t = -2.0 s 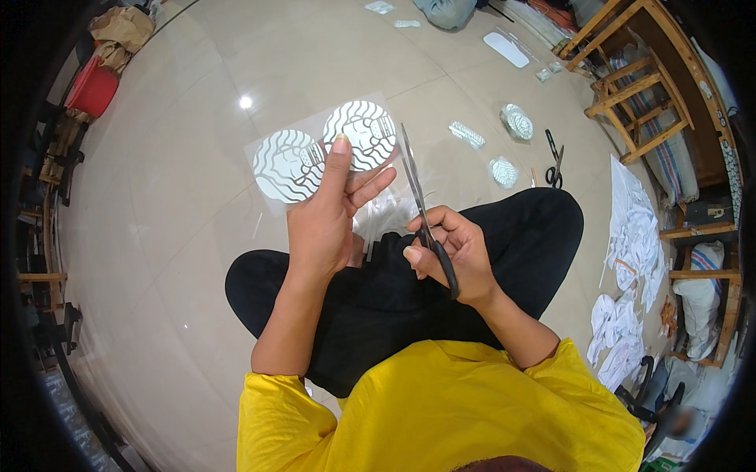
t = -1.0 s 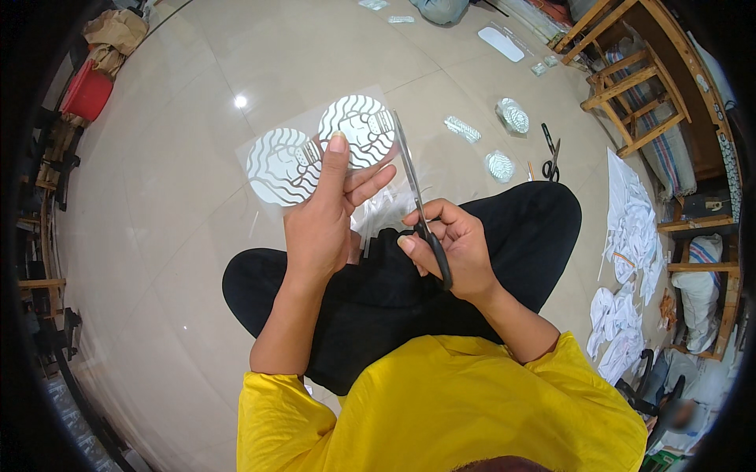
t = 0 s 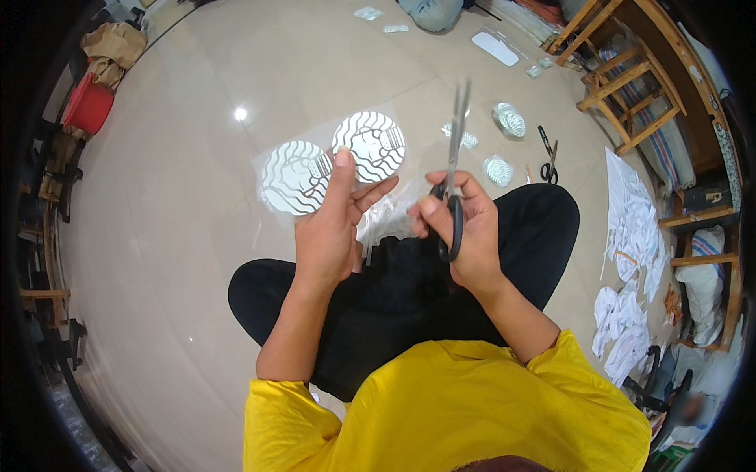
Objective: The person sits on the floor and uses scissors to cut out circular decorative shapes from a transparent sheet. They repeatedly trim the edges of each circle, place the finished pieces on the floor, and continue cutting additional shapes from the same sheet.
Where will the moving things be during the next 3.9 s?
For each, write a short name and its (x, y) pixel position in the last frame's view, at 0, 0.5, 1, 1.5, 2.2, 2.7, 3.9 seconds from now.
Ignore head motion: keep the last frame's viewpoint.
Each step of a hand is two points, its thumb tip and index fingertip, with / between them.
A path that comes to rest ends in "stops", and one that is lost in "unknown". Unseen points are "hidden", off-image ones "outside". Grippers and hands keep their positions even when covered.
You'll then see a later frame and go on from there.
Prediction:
black-handled scissors: (451, 183) (471, 166) (407, 240) (406, 236) (408, 236) (406, 233) (404, 216)
transparent sheet with two silver circles: (332, 162) (351, 142) (360, 143) (368, 148) (369, 148) (368, 146) (384, 157)
left hand: (345, 153)/(362, 144) (316, 144)/(345, 126) (320, 145)/(349, 121) (327, 150)/(354, 123) (327, 152)/(355, 122) (328, 153)/(354, 122) (349, 161)/(371, 135)
right hand: (417, 204)/(427, 182) (434, 193)/(445, 168) (396, 275)/(396, 248) (392, 270)/(395, 244) (394, 271)/(395, 245) (393, 268)/(397, 246) (387, 247)/(393, 231)

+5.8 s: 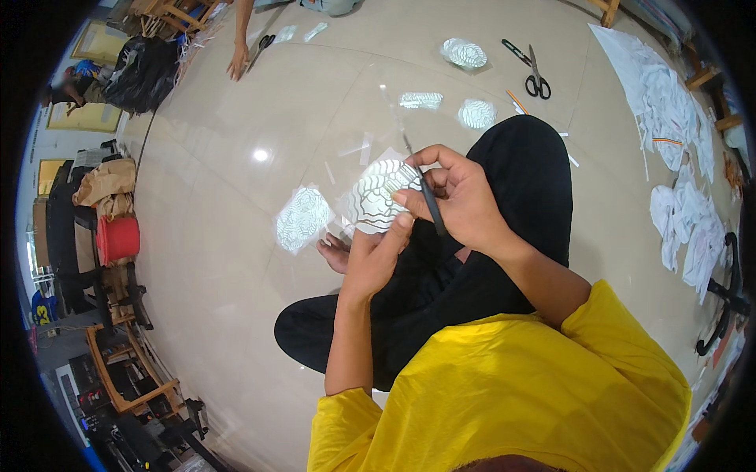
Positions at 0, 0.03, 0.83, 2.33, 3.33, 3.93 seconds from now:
black-handled scissors: (421, 177) (416, 172) (388, 174) (407, 170) (422, 176) (441, 156)
transparent sheet with two silver circles: (385, 195) (385, 196) (388, 192) (477, 119) (486, 119) (477, 115)
left hand: (404, 213)/(407, 200) (404, 214)/(407, 199) (375, 194)/(389, 181) (465, 141)/(486, 102) (482, 135)/(498, 105) (330, 173)/(322, 158)
right hand: (400, 195)/(406, 169) (400, 196)/(405, 170) (414, 202)/(406, 173) (405, 201)/(419, 168) (411, 204)/(420, 173) (421, 190)/(428, 160)

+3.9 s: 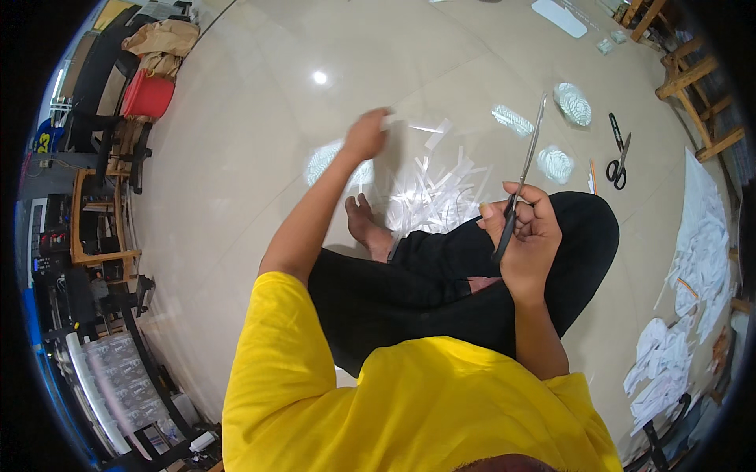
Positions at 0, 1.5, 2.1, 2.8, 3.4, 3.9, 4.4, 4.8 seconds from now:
black-handled scissors: (519, 192) (431, 159) (416, 256) (418, 251) (420, 247) (421, 245) (421, 239) (420, 235)
transparent sheet with two silver circles: (334, 166) (379, 160) (326, 146) (331, 146) (341, 149) (342, 150) (349, 156) (349, 160)
left hand: (389, 134)/(389, 116) (363, 170)/(367, 145) (299, 162)/(305, 149) (304, 163)/(309, 149) (314, 168)/(317, 152) (316, 169)/(317, 153) (323, 173)/(328, 157) (321, 175)/(327, 159)
right hand: (484, 211)/(504, 188) (401, 188)/(423, 154) (402, 287)/(408, 260) (402, 282)/(408, 259) (403, 277)/(410, 254) (403, 276)/(411, 256) (402, 268)/(409, 246) (399, 264)/(408, 246)

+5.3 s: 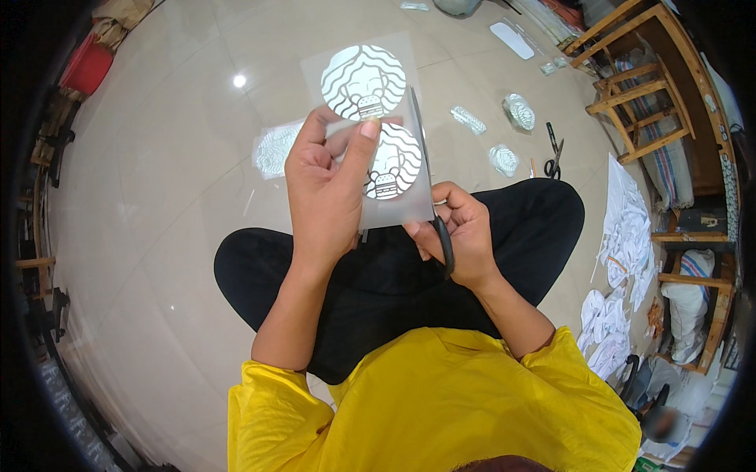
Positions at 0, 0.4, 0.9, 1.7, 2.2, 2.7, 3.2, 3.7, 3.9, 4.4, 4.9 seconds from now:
black-handled scissors: (431, 195) (435, 183) (437, 169) (475, 110) (454, 125) (416, 201) (416, 201) (415, 197) (416, 197) (421, 192) (422, 188)
transparent sheet with two silver circles: (373, 122) (382, 127) (389, 133) (405, 172) (360, 135) (309, 130) (310, 130) (315, 133) (315, 133) (325, 135) (326, 135)
left hand: (374, 123)/(369, 110) (382, 129)/(376, 112) (389, 134)/(383, 114) (367, 139)/(394, 137) (381, 134)/(388, 122) (328, 119)/(348, 111) (332, 120)/(357, 116) (337, 122)/(360, 117) (337, 121)/(361, 115) (346, 127)/(369, 123) (349, 126)/(371, 123)
right hand: (409, 224)/(416, 207) (414, 212)/(417, 192) (415, 195)/(420, 174) (446, 132)/(454, 112) (416, 144)/(437, 120) (401, 233)/(404, 206) (400, 233)/(403, 208) (397, 232)/(401, 206) (397, 232)/(403, 206) (400, 225)/(406, 202) (402, 222)/(408, 199)

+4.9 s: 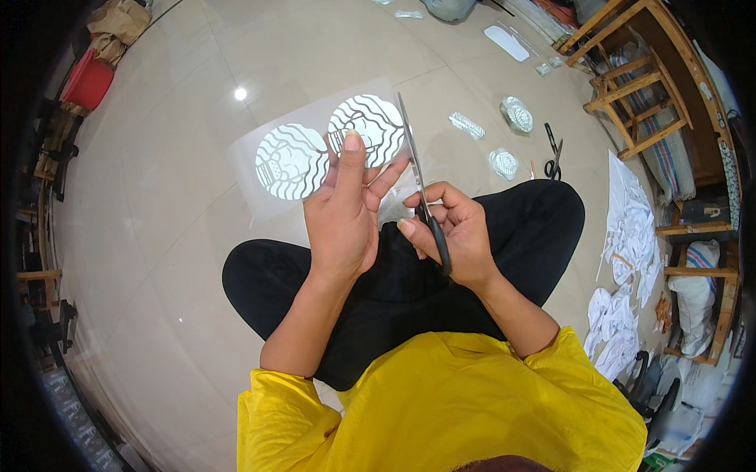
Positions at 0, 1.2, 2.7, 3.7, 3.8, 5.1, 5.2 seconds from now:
black-handled scissors: (422, 194) (448, 154) (427, 227) (434, 210) (435, 207) (447, 184) (447, 183)
transparent sheet with two silver circles: (327, 146) (366, 132) (353, 129) (378, 141) (380, 142) (400, 157) (400, 159)
left hand: (348, 137)/(370, 133) (364, 131)/(375, 123) (353, 126)/(363, 115) (375, 140)/(384, 129) (376, 144)/(386, 131) (401, 158)/(407, 153) (402, 160)/(409, 154)
right hand: (403, 228)/(409, 205) (416, 179)/(430, 152) (413, 259)/(418, 238) (415, 243)/(422, 222) (416, 239)/(423, 219) (425, 219)/(430, 191) (427, 218)/(431, 191)

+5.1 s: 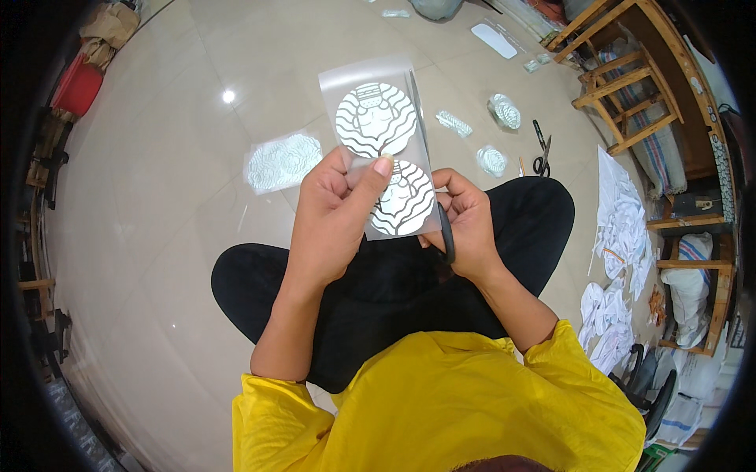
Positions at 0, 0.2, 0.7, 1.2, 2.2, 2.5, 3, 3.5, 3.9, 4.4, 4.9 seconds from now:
black-handled scissors: (433, 183) (433, 181) (438, 168) (468, 131) (427, 181) (413, 204) (412, 201) (412, 201) (411, 202) (411, 189) (415, 177)
transparent sheet with two silver circles: (384, 157) (385, 159) (395, 169) (374, 202) (300, 148) (308, 153) (308, 152) (306, 153) (306, 154) (312, 157) (320, 158)
left hand: (385, 157)/(391, 153) (387, 160)/(393, 153) (395, 171)/(402, 165) (375, 201)/(382, 187) (327, 129)/(341, 117) (336, 134)/(352, 121) (337, 135)/(350, 122) (336, 134)/(349, 122) (336, 136)/(349, 122) (344, 140)/(358, 129) (351, 142)/(363, 129)
right hand: (412, 218)/(416, 191) (414, 217)/(417, 190) (417, 197)/(423, 176) (448, 147)/(439, 137) (402, 210)/(409, 183) (397, 242)/(401, 213) (397, 238)/(402, 211) (396, 237)/(401, 212) (397, 238)/(401, 216) (395, 228)/(401, 206) (397, 210)/(402, 190)

